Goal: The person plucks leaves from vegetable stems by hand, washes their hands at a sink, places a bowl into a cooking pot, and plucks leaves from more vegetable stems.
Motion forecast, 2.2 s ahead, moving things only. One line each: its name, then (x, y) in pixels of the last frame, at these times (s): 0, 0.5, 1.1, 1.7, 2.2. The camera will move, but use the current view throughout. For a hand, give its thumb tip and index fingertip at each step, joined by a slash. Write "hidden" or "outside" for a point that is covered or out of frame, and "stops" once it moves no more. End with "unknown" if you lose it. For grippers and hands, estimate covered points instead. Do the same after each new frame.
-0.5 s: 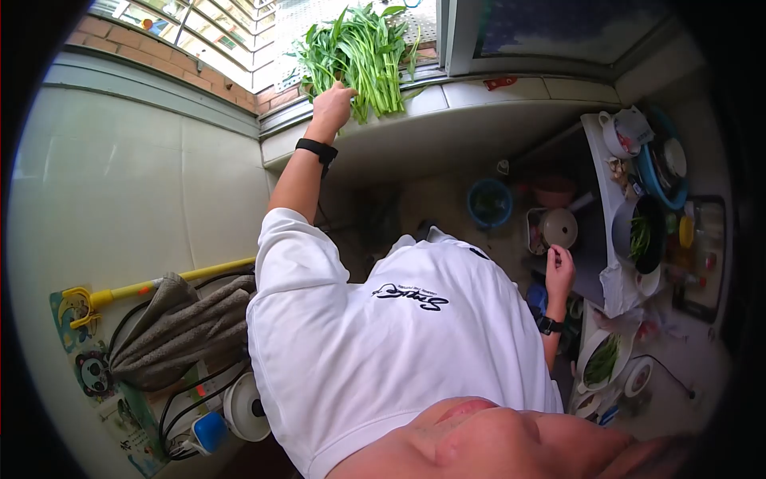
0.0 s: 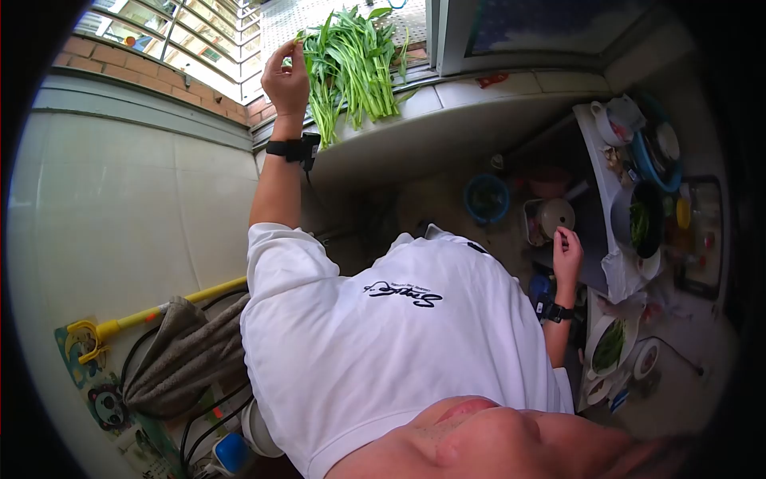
single water spinach stem: (297, 57) (524, 202) (544, 200) (521, 203) (532, 205)
left hand: (306, 48)/(303, 41) (552, 175)/(552, 179) (562, 194)/(561, 202) (535, 169)/(534, 175) (543, 166)/(541, 165)
right hand: (558, 232)/(559, 228) (563, 176)/(560, 168) (570, 198)/(571, 196) (534, 192)/(538, 185) (533, 194)/(531, 191)

